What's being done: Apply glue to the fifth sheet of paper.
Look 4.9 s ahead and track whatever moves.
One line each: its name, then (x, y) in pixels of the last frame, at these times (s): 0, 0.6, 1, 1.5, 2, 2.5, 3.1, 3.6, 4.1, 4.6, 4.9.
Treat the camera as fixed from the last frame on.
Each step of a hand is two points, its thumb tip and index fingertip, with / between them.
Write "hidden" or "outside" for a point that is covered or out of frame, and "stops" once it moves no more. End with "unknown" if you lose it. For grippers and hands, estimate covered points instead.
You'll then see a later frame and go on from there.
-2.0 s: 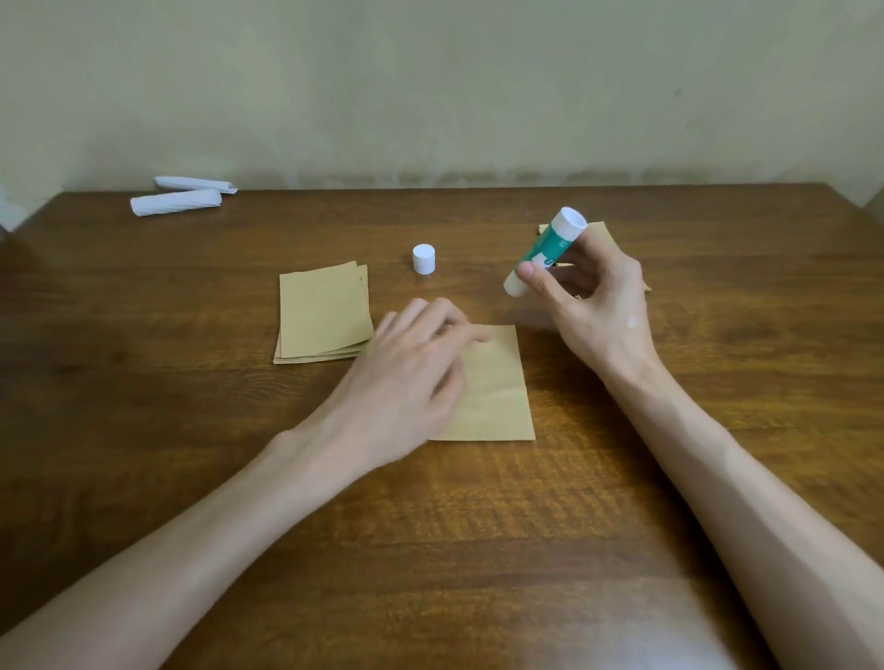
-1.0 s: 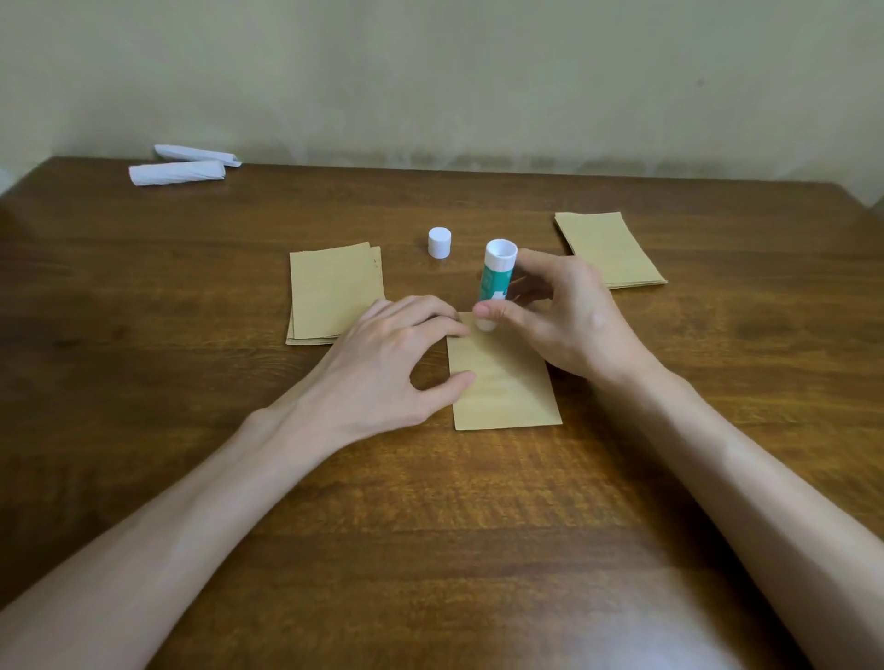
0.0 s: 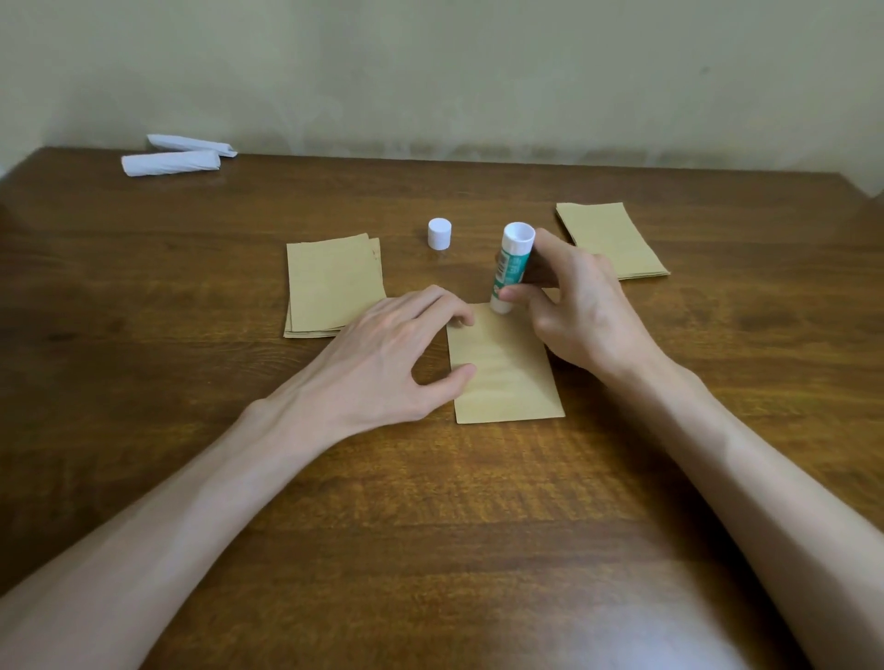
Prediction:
green and white glue stick: (511, 267) (542, 265) (523, 262) (501, 273) (533, 273) (588, 228) (500, 274) (534, 271) (571, 246) (504, 272) (493, 271)
right hand: (510, 288)/(515, 266) (534, 286)/(541, 257) (505, 281)/(517, 259) (491, 298)/(496, 269) (533, 295)/(534, 271) (558, 250)/(574, 221) (499, 299)/(503, 280) (529, 294)/(537, 270) (549, 260)/(563, 231) (498, 294)/(500, 270) (476, 296)/(496, 263)

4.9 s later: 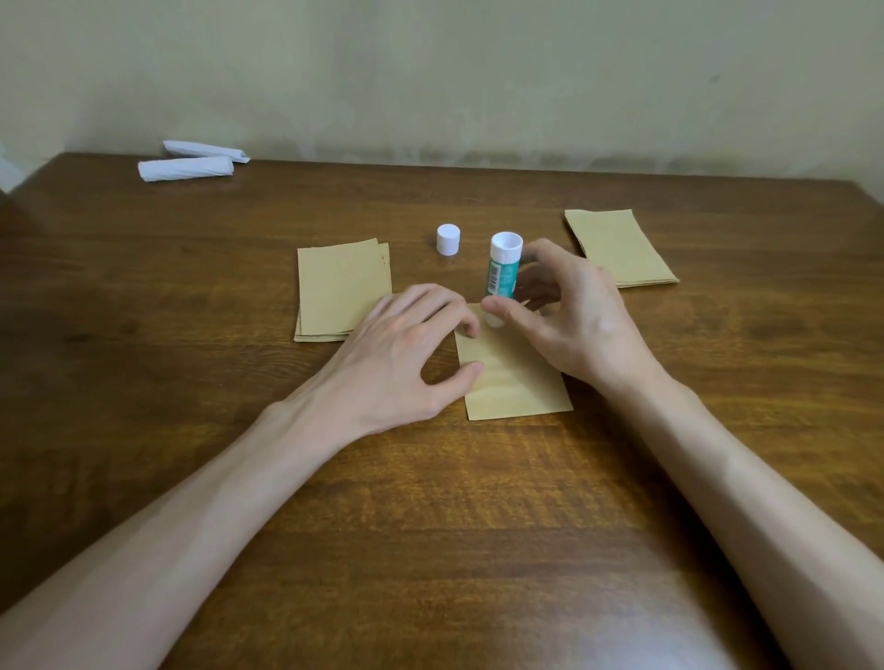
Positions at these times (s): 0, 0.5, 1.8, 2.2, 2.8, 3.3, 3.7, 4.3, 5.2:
green and white glue stick: (501, 278) (535, 274) (539, 241) (513, 288) (520, 287) (539, 286) (551, 285) (508, 294) (536, 296)
right hand: (484, 302)/(504, 269) (530, 300)/(537, 273) (516, 265)/(538, 236) (495, 314)/(505, 281) (508, 313)/(522, 292) (538, 311)/(537, 286) (549, 307)/(549, 286) (491, 317)/(509, 298) (532, 322)/(533, 300)

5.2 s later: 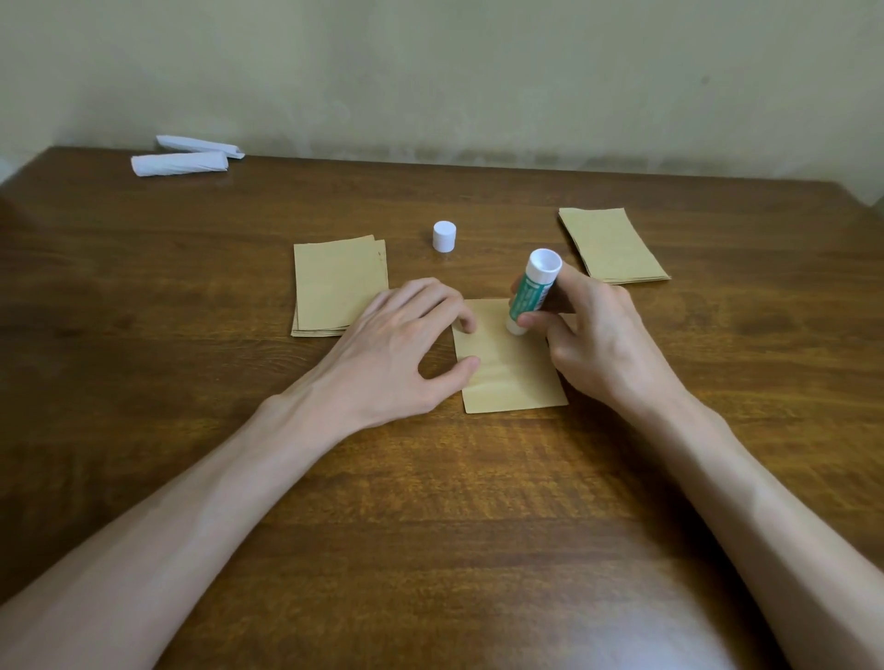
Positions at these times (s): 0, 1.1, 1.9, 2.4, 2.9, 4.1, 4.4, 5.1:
green and white glue stick: (532, 292) (510, 285) (511, 289) (535, 286) (546, 284) (511, 298) (525, 294) (583, 258)
right hand: (528, 317)/(528, 296) (496, 305)/(511, 277) (498, 315)/(510, 296) (522, 310)/(532, 288) (532, 308)/(542, 288) (500, 323)/(508, 304) (506, 317)/(524, 301) (555, 276)/(569, 253)

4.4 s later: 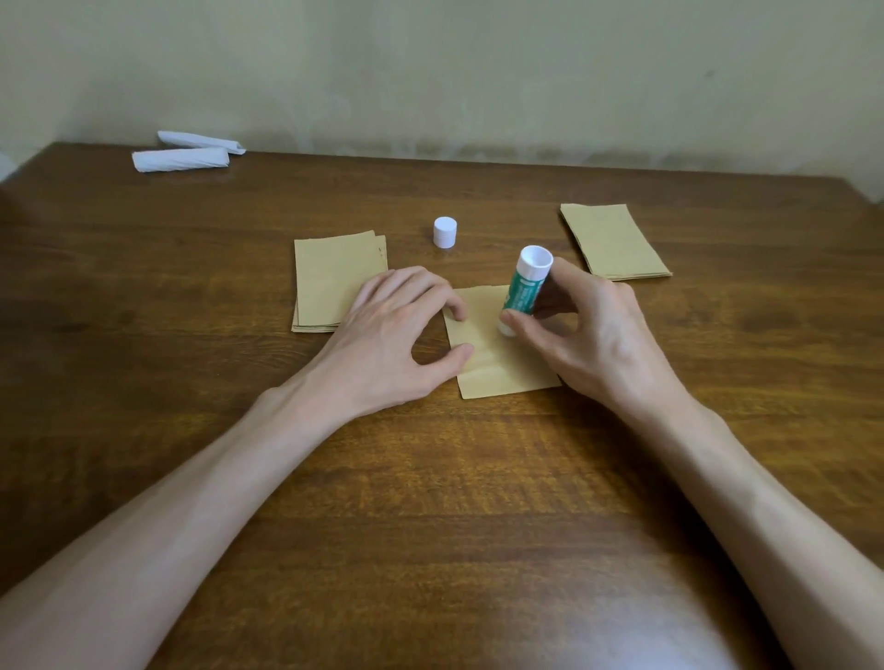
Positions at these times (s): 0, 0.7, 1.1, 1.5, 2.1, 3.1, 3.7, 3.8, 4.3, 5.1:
green and white glue stick: (525, 290) (584, 253) (507, 286) (499, 291) (513, 295) (536, 282) (508, 293) (507, 293) (538, 290) (537, 283)
right hand: (506, 312)/(525, 297) (556, 272)/(570, 249) (495, 310)/(499, 282) (477, 320)/(503, 285) (494, 322)/(513, 300) (524, 303)/(532, 274) (496, 315)/(500, 291) (490, 313)/(506, 294) (517, 311)/(535, 290) (515, 305)/(533, 280)

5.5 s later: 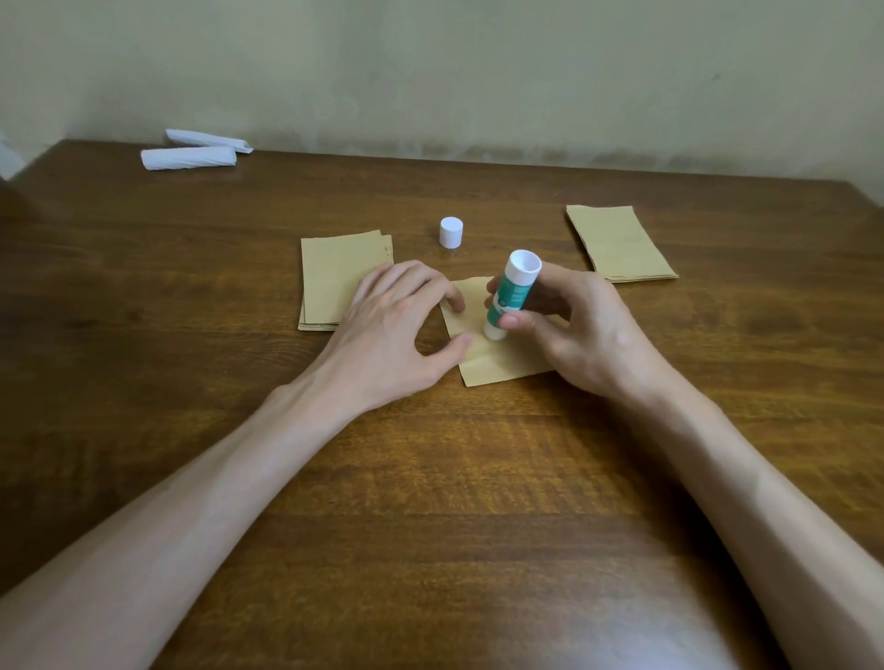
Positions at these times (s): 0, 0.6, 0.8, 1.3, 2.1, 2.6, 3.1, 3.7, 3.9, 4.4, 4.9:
green and white glue stick: (511, 294) (542, 296) (551, 292) (516, 298) (553, 298) (565, 274) (518, 297) (527, 299) (537, 297) (576, 280) (515, 296)
right hand: (499, 317)/(496, 295) (524, 317)/(529, 291) (532, 315)/(540, 291) (505, 322)/(504, 286) (539, 322)/(547, 290) (542, 296)/(548, 268) (489, 326)/(503, 291) (503, 324)/(521, 293) (513, 321)/(531, 291) (547, 296)/(564, 273) (498, 329)/(507, 280)

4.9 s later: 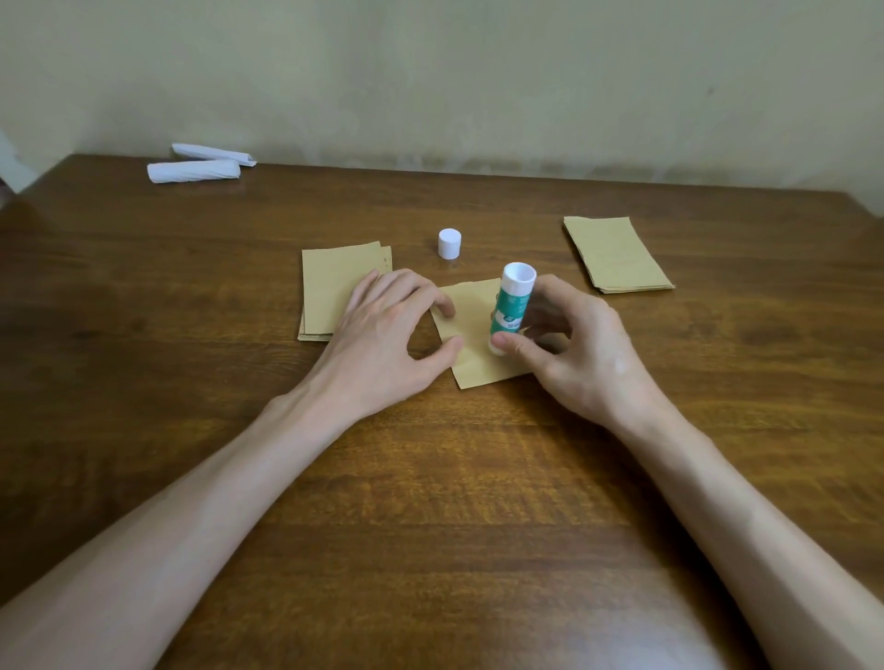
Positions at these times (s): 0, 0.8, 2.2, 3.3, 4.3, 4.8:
green and white glue stick: (511, 307) (554, 305) (520, 310) (519, 311) (539, 308) (562, 283)
right hand: (495, 339)/(503, 291) (535, 334)/(542, 298) (499, 339)/(519, 303) (498, 339)/(507, 302) (523, 330)/(534, 298) (542, 298)/(550, 278)

